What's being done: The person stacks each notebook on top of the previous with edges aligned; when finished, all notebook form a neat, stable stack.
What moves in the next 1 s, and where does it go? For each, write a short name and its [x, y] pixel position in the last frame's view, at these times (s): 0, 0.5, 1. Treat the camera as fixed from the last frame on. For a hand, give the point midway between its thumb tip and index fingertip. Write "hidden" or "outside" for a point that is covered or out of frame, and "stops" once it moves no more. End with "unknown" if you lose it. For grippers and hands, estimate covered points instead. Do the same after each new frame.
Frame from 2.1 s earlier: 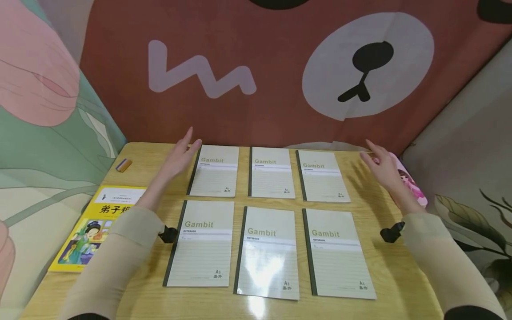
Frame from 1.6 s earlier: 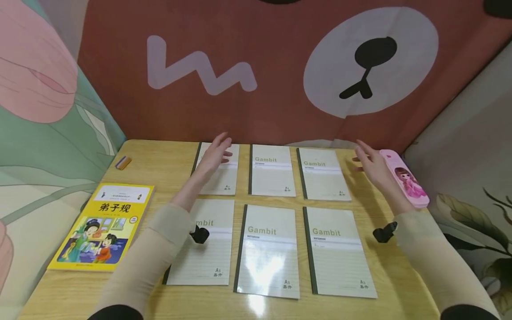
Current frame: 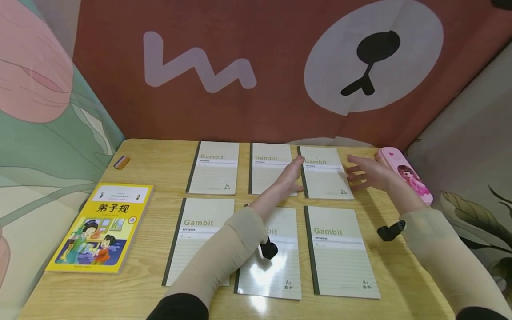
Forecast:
left hand: [305, 157] [304, 157] [309, 170]
right hand: [350, 157] [347, 165] [347, 171]

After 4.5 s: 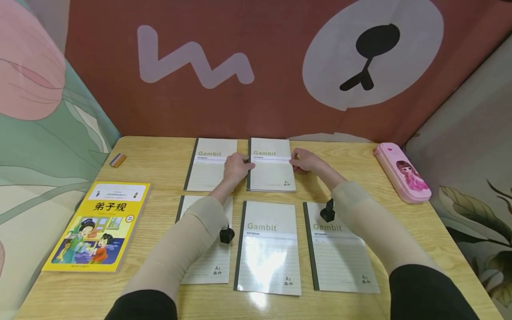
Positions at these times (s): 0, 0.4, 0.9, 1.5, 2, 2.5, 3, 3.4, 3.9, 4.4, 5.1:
white Gambit notebook: [211, 164] [211, 164] [211, 164] [211, 164] [209, 164] [217, 161] [256, 157] [269, 159] [270, 162] stops
left hand: [254, 161] [244, 150] [190, 137] [186, 144] [189, 151] [200, 154] [235, 151] [249, 154] stops
right hand: [294, 161] [296, 152] [255, 137] [241, 141] [237, 149] [243, 152] [276, 148] [289, 152] [290, 153] stops

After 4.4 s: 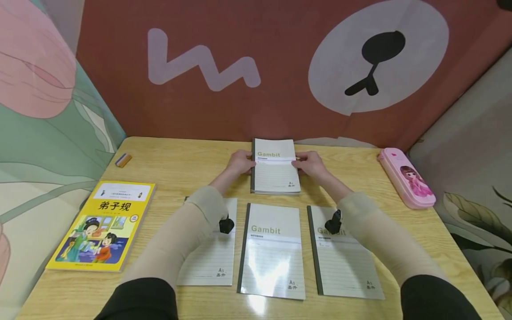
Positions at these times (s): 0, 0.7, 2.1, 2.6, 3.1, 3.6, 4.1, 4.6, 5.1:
white Gambit notebook: [344, 251] [344, 251] [344, 251] [344, 251] [344, 251] [344, 251] [348, 240] [338, 210] [304, 174]
left hand: [255, 158] [255, 158] [261, 154] [305, 179] [319, 200] [317, 203] [322, 215] [309, 191] [277, 161]
right hand: [295, 158] [295, 159] [317, 159] [353, 177] [371, 197] [368, 208] [369, 210] [358, 179] [328, 157]

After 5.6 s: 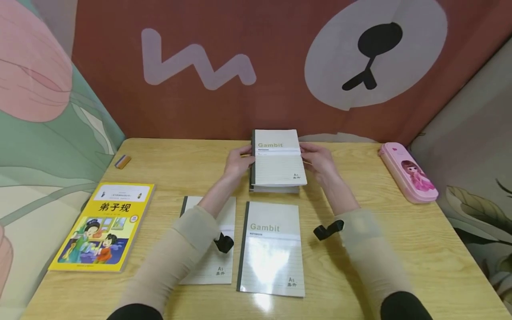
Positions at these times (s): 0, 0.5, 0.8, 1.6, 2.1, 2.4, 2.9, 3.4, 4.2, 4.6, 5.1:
left hand: [255, 151] [251, 154] [253, 153] [254, 155] [255, 156] [255, 156] [255, 157] [255, 157] [238, 165] [241, 183] [244, 201]
right hand: [302, 148] [298, 153] [300, 153] [298, 153] [298, 154] [298, 155] [299, 156] [300, 156] [312, 166] [314, 185] [309, 208]

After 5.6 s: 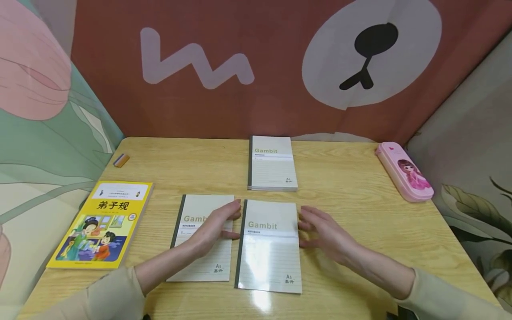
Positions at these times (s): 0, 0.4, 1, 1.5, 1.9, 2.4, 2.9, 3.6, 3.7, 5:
white Gambit notebook: [269, 244] [273, 235] [273, 203] [274, 169] [273, 157] stops
left hand: [241, 203] [248, 213] [245, 192] [250, 163] [252, 152] stops
right hand: [301, 212] [302, 215] [301, 188] [300, 159] [297, 149] [294, 151] stops

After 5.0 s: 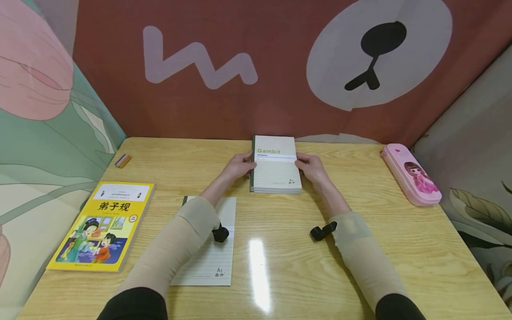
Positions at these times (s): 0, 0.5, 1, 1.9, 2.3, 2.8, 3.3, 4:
white Gambit notebook: [203, 240] [203, 240] [203, 240] [203, 240] [200, 239] [205, 216] [242, 170] [271, 155]
left hand: [256, 157] [233, 147] [195, 171] [183, 205] [183, 206] [188, 190] [218, 151] [247, 145]
right hand: [298, 156] [309, 149] [297, 172] [231, 224] [235, 225] [238, 205] [270, 161] [295, 144]

